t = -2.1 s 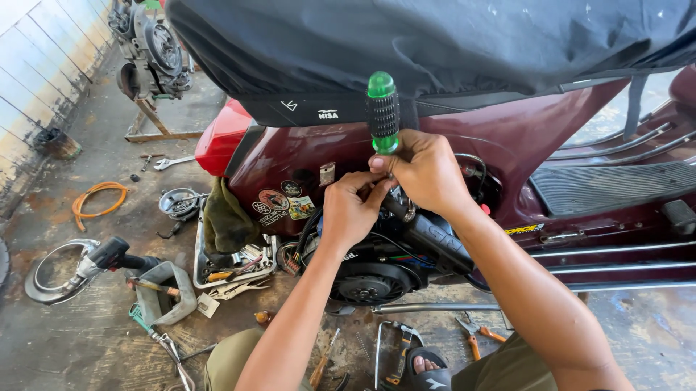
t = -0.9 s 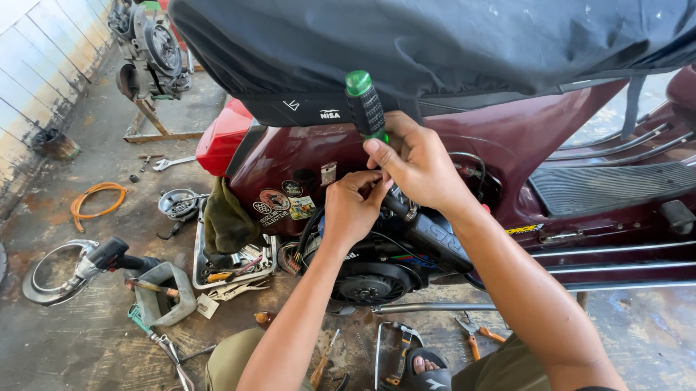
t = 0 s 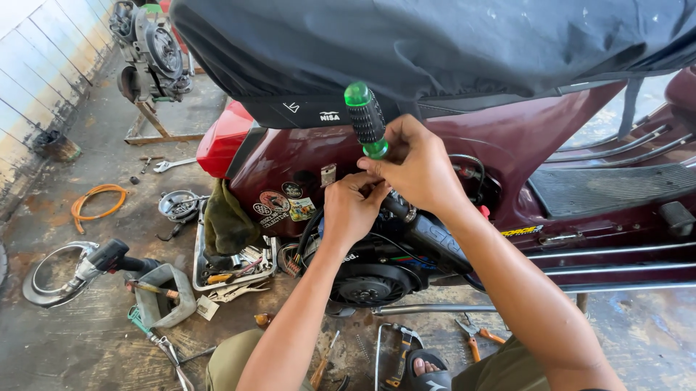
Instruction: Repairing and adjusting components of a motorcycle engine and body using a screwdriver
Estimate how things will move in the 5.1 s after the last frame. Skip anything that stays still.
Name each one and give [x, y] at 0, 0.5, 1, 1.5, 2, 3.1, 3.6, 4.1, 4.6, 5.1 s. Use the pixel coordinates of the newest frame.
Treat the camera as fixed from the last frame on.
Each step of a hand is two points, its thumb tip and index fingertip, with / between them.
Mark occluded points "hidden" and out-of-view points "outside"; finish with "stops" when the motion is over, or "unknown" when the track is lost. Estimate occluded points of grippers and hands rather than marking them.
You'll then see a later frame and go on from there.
green and black handled screwdriver: [369, 126] [369, 118] [365, 120] [375, 117] [364, 116] [364, 116] [375, 110] [373, 111] [367, 113] [375, 114]
left hand: [383, 181]/[382, 180] [386, 180]/[382, 177] [387, 183]/[384, 179] [386, 186]/[384, 180] [385, 184]/[381, 182] [392, 188]/[381, 195] stops
right hand: [365, 162]/[385, 143] [371, 156]/[377, 157] [368, 158]/[379, 156] [370, 159]/[380, 158] [372, 157]/[376, 156] [373, 159]/[380, 155] [375, 154]/[376, 162] stops

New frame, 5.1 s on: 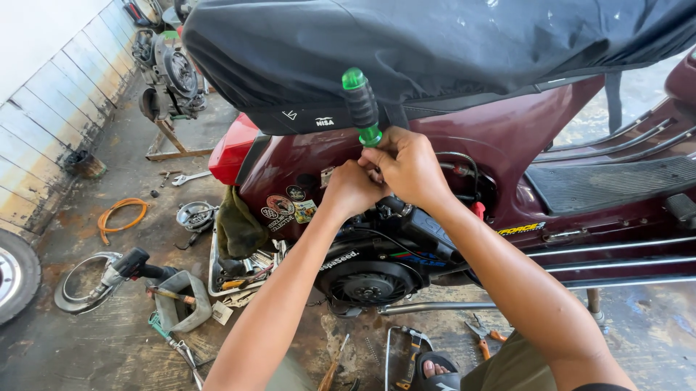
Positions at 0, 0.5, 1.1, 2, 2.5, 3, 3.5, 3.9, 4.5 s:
green and black handled screwdriver: [363, 113] [371, 107] [419, 97] [447, 119] [450, 128] [417, 138] stops
right hand: [365, 151]/[367, 155] [373, 144]/[369, 153] [410, 137]/[402, 139] [440, 156]/[430, 158] [442, 163]/[432, 165] [422, 173]/[419, 183] stops

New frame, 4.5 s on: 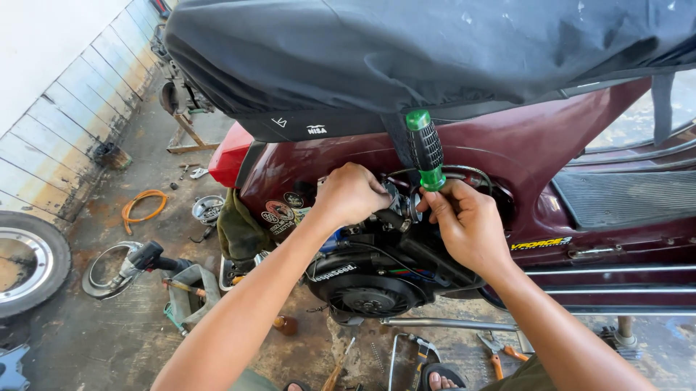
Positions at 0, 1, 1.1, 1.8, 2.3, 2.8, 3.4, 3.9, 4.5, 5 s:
green and black handled screwdriver: [426, 154] [423, 153] [423, 153] [417, 156] [417, 157] [417, 156] [416, 156] [415, 158] [416, 158] [412, 163]
right hand: [431, 194]/[426, 204] [430, 195]/[424, 204] [430, 194]/[424, 204] [422, 196]/[418, 205] [422, 196]/[417, 205] [423, 196]/[419, 205] [423, 197]/[418, 206] [422, 198]/[418, 206] stops

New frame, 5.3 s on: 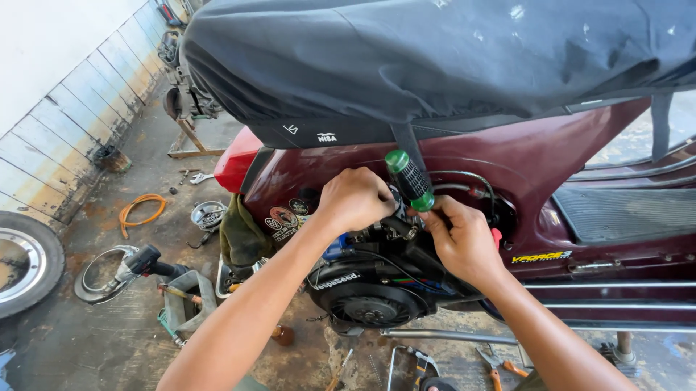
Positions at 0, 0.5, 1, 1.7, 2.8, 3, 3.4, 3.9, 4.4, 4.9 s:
left hand: [388, 200]/[388, 202] [386, 203]/[384, 208] [384, 200]/[373, 206] [385, 204]/[384, 204] stops

